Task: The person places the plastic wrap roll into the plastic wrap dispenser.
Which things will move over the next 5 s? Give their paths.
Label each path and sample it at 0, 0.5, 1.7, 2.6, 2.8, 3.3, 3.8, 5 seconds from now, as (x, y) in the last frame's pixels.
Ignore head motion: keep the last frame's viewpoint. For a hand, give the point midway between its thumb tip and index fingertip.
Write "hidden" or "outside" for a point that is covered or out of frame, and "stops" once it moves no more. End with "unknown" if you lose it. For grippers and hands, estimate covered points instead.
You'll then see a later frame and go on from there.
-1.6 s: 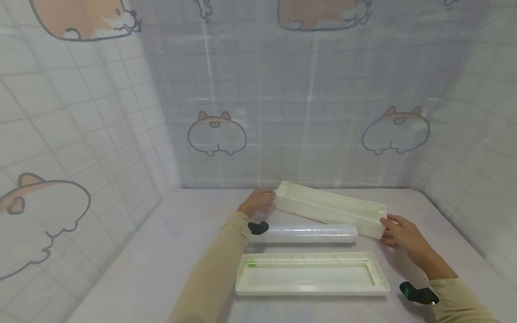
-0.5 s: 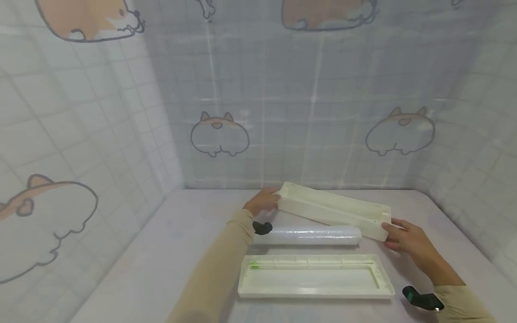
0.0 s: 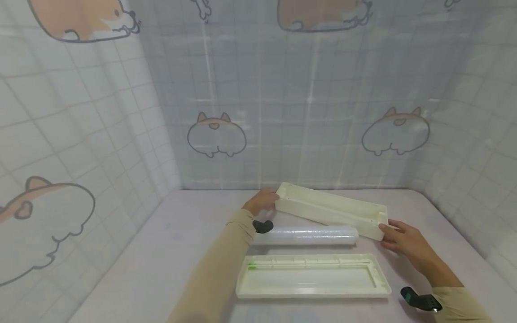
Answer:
white plastic dispenser box: (330, 210) (330, 209) (331, 208) (324, 205) (324, 205) (321, 205) (315, 206) (312, 212)
left hand: (274, 197) (275, 197) (273, 197) (268, 199) (267, 199) (262, 202) (256, 205) (253, 211)
right hand: (380, 226) (380, 225) (380, 219) (374, 214) (373, 213) (370, 209) (364, 209) (361, 216)

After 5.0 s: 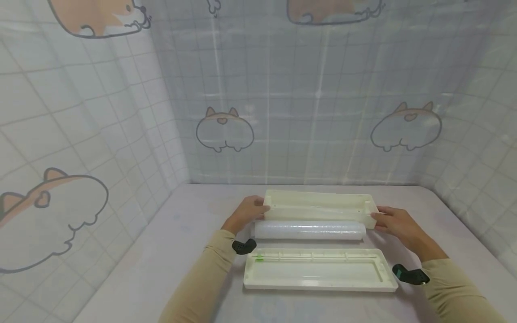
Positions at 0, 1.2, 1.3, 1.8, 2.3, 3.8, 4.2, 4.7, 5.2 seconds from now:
left hand: (261, 207) (251, 220) (250, 221) (246, 226) (246, 230) (246, 232) (248, 230) stops
right hand: (370, 212) (372, 227) (370, 229) (365, 233) (364, 235) (365, 236) (369, 234) stops

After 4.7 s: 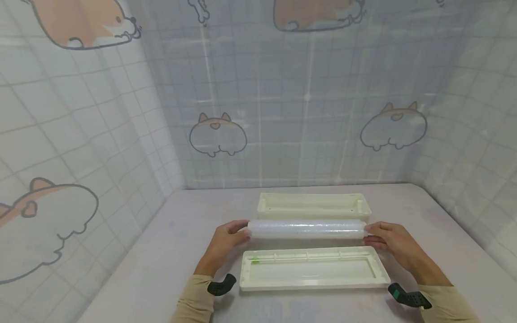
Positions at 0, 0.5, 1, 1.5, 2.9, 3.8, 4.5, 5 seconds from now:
plastic wrap roll: (307, 229) (307, 228) (307, 226) (307, 225) (314, 211) (316, 203) (314, 199) (314, 197)
left hand: (242, 229) (243, 228) (242, 226) (242, 222) (249, 207) (252, 201) (252, 198) (252, 196)
right hand: (359, 230) (360, 231) (359, 230) (359, 227) (366, 214) (367, 204) (364, 198) (362, 195)

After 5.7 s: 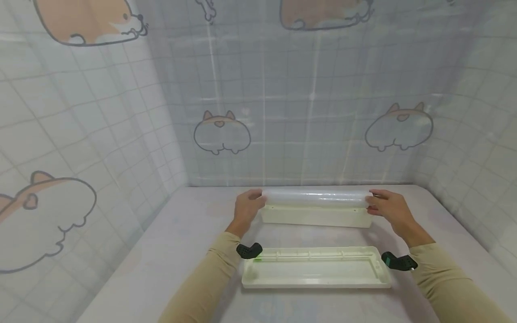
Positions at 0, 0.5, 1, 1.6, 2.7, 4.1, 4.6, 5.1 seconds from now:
left hand: (257, 195) (257, 197) (257, 198) (256, 199) (254, 202) stops

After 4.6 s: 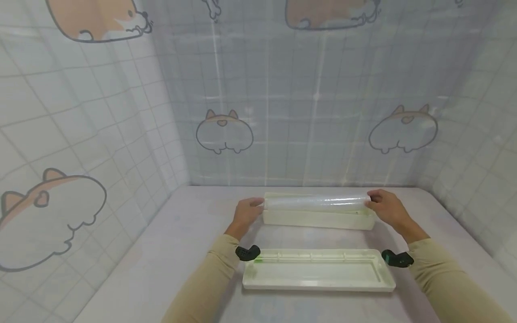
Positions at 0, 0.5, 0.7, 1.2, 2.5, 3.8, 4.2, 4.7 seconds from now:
left hand: (255, 205) (255, 206) (256, 206) (256, 206) (255, 206) (247, 230) (250, 240) (251, 250)
right hand: (362, 198) (362, 200) (363, 200) (363, 200) (368, 199) (373, 234) (368, 243) (366, 252)

